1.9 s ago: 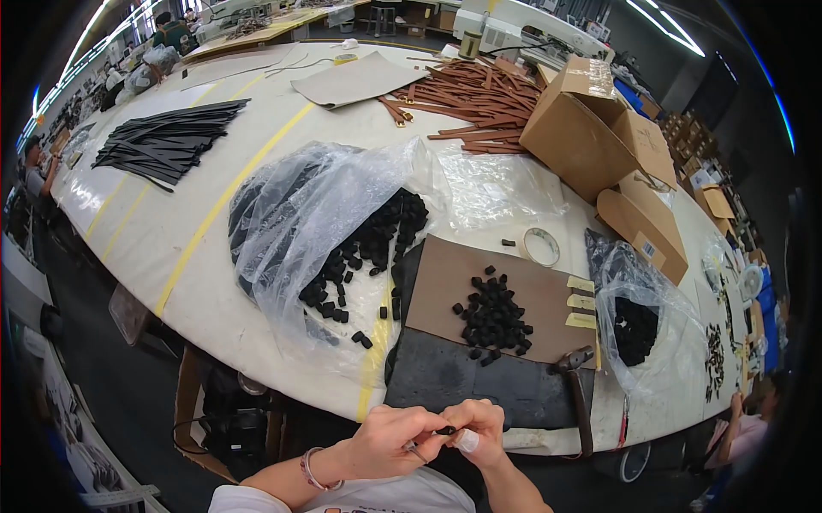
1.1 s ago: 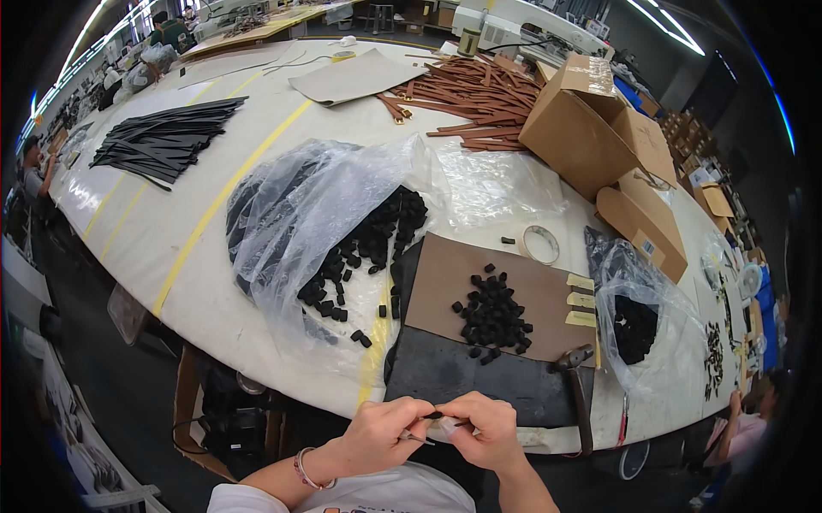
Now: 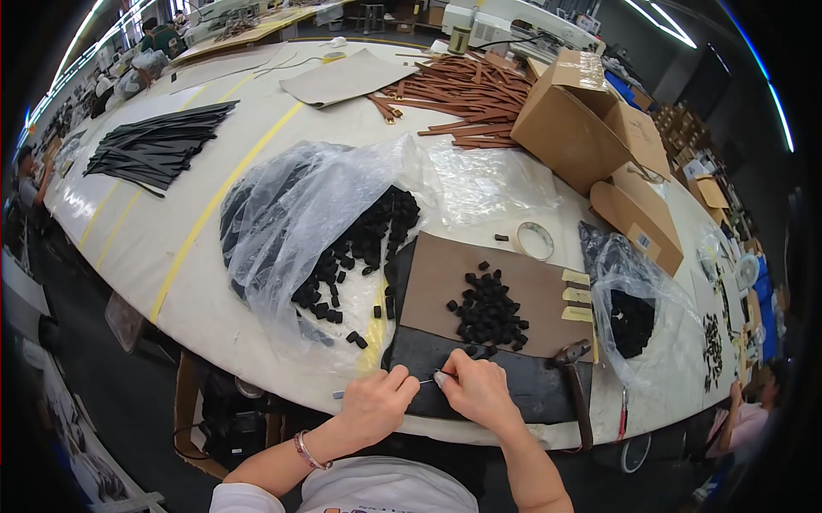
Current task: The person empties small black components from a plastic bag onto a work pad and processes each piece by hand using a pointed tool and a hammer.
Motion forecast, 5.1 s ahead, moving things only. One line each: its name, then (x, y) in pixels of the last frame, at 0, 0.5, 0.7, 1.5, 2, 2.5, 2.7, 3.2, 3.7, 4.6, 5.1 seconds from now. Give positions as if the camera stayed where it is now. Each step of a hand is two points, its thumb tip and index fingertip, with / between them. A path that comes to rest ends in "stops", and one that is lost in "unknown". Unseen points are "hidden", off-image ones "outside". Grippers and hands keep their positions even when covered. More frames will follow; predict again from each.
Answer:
hammer: (578, 386) (578, 386) (578, 386) (494, 398) (473, 403) (536, 414) (472, 402) (581, 382) (581, 391) stops
pointed metal tool: (381, 389) (382, 388) (383, 388) (389, 388) (378, 394) (355, 387) (367, 385) (376, 338) (419, 390) (410, 417) (401, 406)
left hand: (403, 395)/(406, 392) (402, 396)/(408, 392) (401, 396)/(410, 391) (412, 396)/(415, 392) (403, 394)/(403, 388) (366, 390)/(368, 379) (379, 385)/(378, 374) (391, 336)/(385, 311) (441, 390)/(438, 382) (423, 394)/(422, 391) (427, 397)/(428, 390)
right hand: (443, 375)/(452, 374) (442, 374)/(452, 367) (517, 381)/(539, 361) (485, 415)/(496, 377) (472, 409)/(478, 376) (507, 423)/(521, 383) (471, 413)/(476, 378) (576, 384)/(587, 361) (532, 348)/(536, 334) (444, 407)/(442, 384) (446, 407)/(444, 386)

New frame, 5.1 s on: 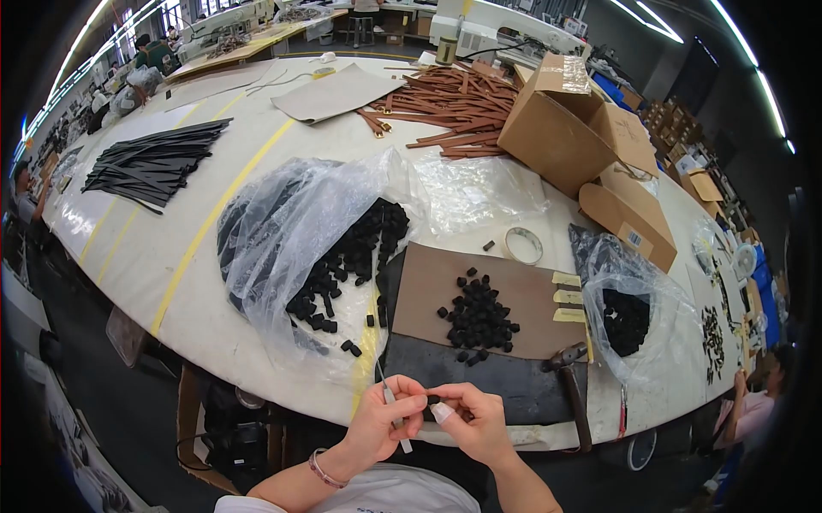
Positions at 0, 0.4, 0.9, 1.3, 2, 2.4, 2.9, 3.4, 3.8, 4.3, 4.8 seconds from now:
pointed metal tool: (393, 409) (389, 410) (391, 412) (389, 412) (389, 413) (390, 413) (394, 423) (391, 422) (392, 424) (399, 440) (404, 437)
small black loop: (432, 400) (418, 400) (426, 405) (427, 410) (421, 396) (423, 396) (429, 412) (430, 409) (431, 411) (430, 420) (421, 417)
left hand: (418, 399)/(419, 393) (406, 395)/(414, 389) (413, 400)/(414, 394) (416, 403)/(415, 398) (407, 392)/(419, 383) (410, 393)/(420, 385) (420, 406)/(430, 396) (432, 419)/(431, 406) (433, 420)/(432, 410) (433, 423)/(427, 416) (418, 429)/(415, 419)
right hand: (437, 409)/(434, 389) (433, 425)/(442, 398) (430, 422)/(433, 402) (438, 412)/(432, 397) (443, 405)/(437, 393) (444, 406)/(437, 394) (436, 411)/(445, 407) (435, 411)/(442, 410) (438, 414)/(439, 412) (444, 419)/(435, 425) (431, 424)/(429, 413)

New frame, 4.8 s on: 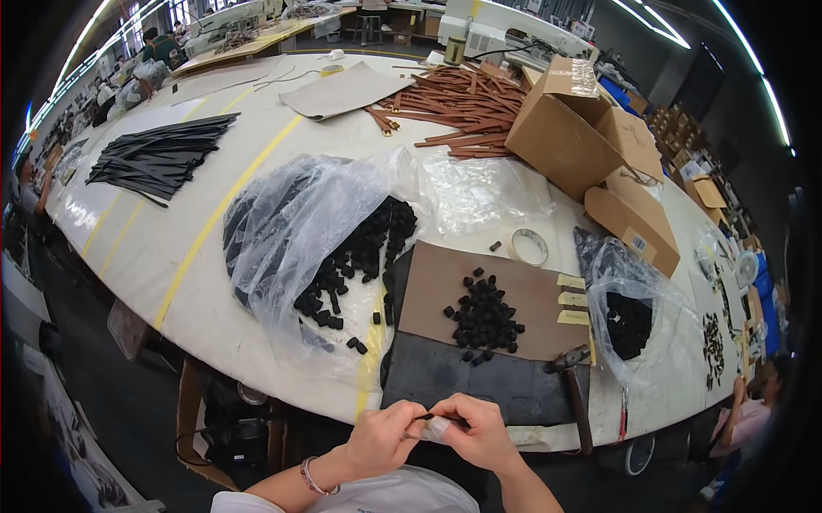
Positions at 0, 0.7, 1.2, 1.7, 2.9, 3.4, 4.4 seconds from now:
hammer: (575, 391) (575, 391) (575, 391) (575, 391) (491, 406) (491, 403) (527, 418)
pointed metal tool: (410, 435) (386, 402) (385, 385) (387, 384) (388, 384) (386, 384) (368, 383)
small black loop: (426, 416) (446, 377) (441, 373) stops
left hand: (423, 427)/(420, 417) (404, 404)/(397, 394) (409, 387)/(406, 383) (410, 387)/(410, 384) (406, 391)/(412, 391) (406, 391)/(411, 390) (381, 381)/(381, 373)
right hand: (436, 423)/(435, 412) (441, 380)/(449, 378) (445, 373)/(453, 371) (445, 374)/(454, 372) (495, 421)/(502, 387) (489, 427)/(488, 389) (507, 435)/(512, 401)

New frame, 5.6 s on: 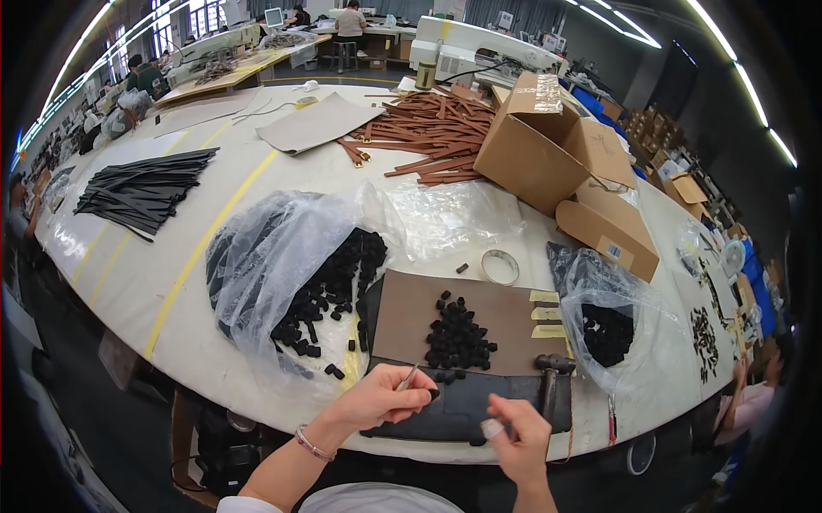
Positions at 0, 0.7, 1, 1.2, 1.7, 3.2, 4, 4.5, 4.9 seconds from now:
pointed metal tool: (405, 383) (377, 422) (371, 422) (370, 422) (369, 429) (364, 425) (366, 437) (368, 436) (376, 450)
small black loop: (433, 394) (416, 419) (406, 419) (405, 420) (396, 415) (395, 416) (404, 426) (407, 426) (408, 433)
left hand: (428, 393)/(432, 391) (406, 417)/(411, 421) (394, 416)/(400, 417) (394, 417)/(399, 416) (384, 408)/(391, 406) (384, 409)/(390, 407) (401, 435)/(405, 418) (405, 434)/(405, 423) (407, 437)/(405, 427)
right hand: (486, 426)/(493, 398) (415, 427)/(414, 411) (411, 425)/(409, 410) (406, 427)/(403, 412) (401, 427)/(405, 407) (412, 426)/(406, 414) (405, 431)/(413, 429) (409, 429)/(415, 424) (417, 435)/(414, 438)

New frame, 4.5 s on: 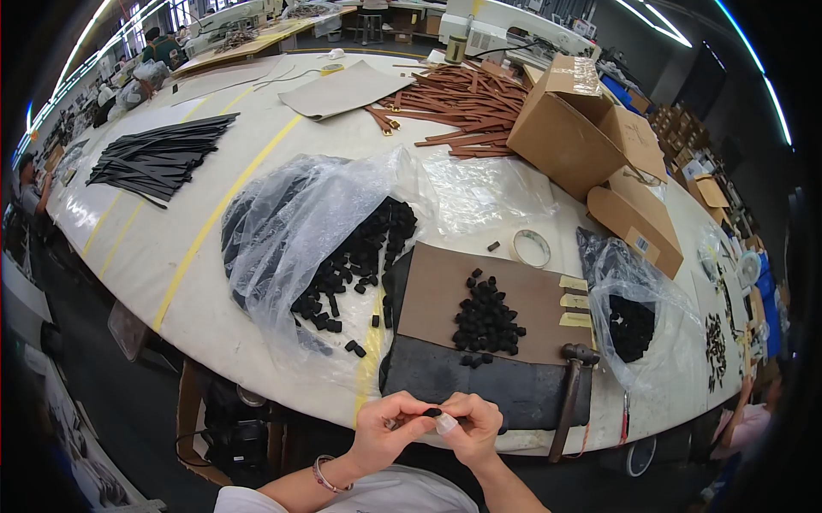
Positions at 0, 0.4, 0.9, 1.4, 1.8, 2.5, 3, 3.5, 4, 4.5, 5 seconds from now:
pointed metal tool: (390, 423) (400, 439) (394, 446) (382, 433) (382, 429) (386, 418) (402, 430) (377, 399) (380, 396) (388, 396) (388, 396)
small black loop: (433, 413) (434, 421) (433, 429) (401, 401) (406, 402) (423, 408) (422, 408) (439, 386) stops
left hand: (430, 422)/(432, 410) (434, 426)/(433, 416) (427, 428)/(429, 424) (390, 402)/(408, 401) (398, 404)/(412, 401) (415, 409)/(424, 407) (416, 415)/(417, 406) (403, 401)/(404, 394) (403, 405)/(404, 404) (407, 403)/(417, 395) (408, 403)/(417, 396)
right hand: (435, 417)/(442, 411) (443, 425)/(439, 427) (439, 427)/(439, 428) (429, 421)/(430, 404) (421, 419)/(426, 411) (434, 417)/(432, 404) (432, 416)/(432, 408) (439, 387)/(449, 388) (440, 384)/(452, 381) (556, 399)/(582, 389) (572, 415)/(584, 393)

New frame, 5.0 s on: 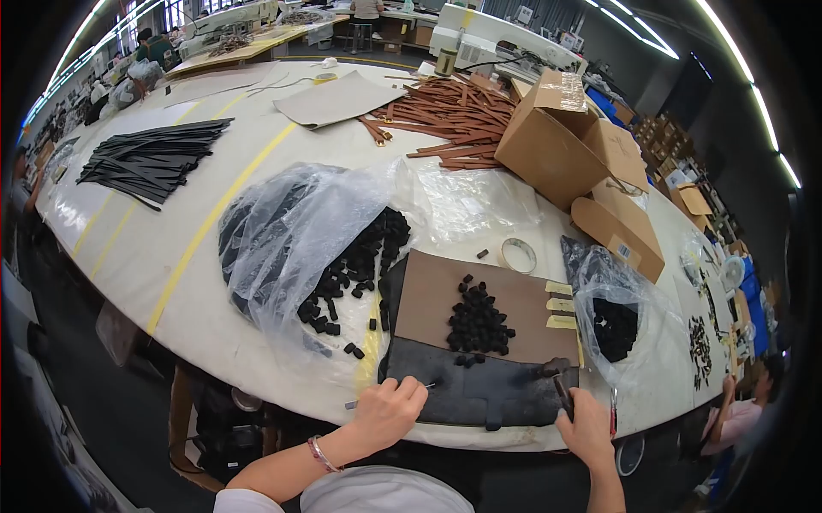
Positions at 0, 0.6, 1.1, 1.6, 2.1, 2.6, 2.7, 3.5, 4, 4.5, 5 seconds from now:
hammer: (564, 395) (490, 393) (489, 397) (468, 405) (560, 382) stops
pointed metal tool: (388, 395) (387, 394) (380, 394) (366, 385) (387, 336) (397, 383) (395, 384) (394, 401) (391, 401) stops
small black loop: hidden hidden hidden hidden hidden hidden hidden (440, 394) (434, 398) (417, 394) (419, 393)
left hand: (407, 402)/(416, 394) (412, 398)/(413, 398) (394, 394)/(394, 387) (378, 386)/(375, 382) (398, 333)/(392, 314) (418, 378)/(413, 373) (416, 379)/(413, 373) (429, 394)/(428, 390) (425, 398)/(428, 391) (406, 387)/(418, 386) (407, 385)/(418, 385)
right hand: (563, 410)/(573, 388) (495, 419)/(492, 379) (497, 427)/(491, 388) (480, 429)/(476, 403) (559, 403)/(567, 372) (467, 347)/(469, 337) (464, 346)/(466, 336) (444, 399)/(443, 389) (440, 402)/(440, 390) (444, 405)/(445, 394) (440, 410)/(437, 392)

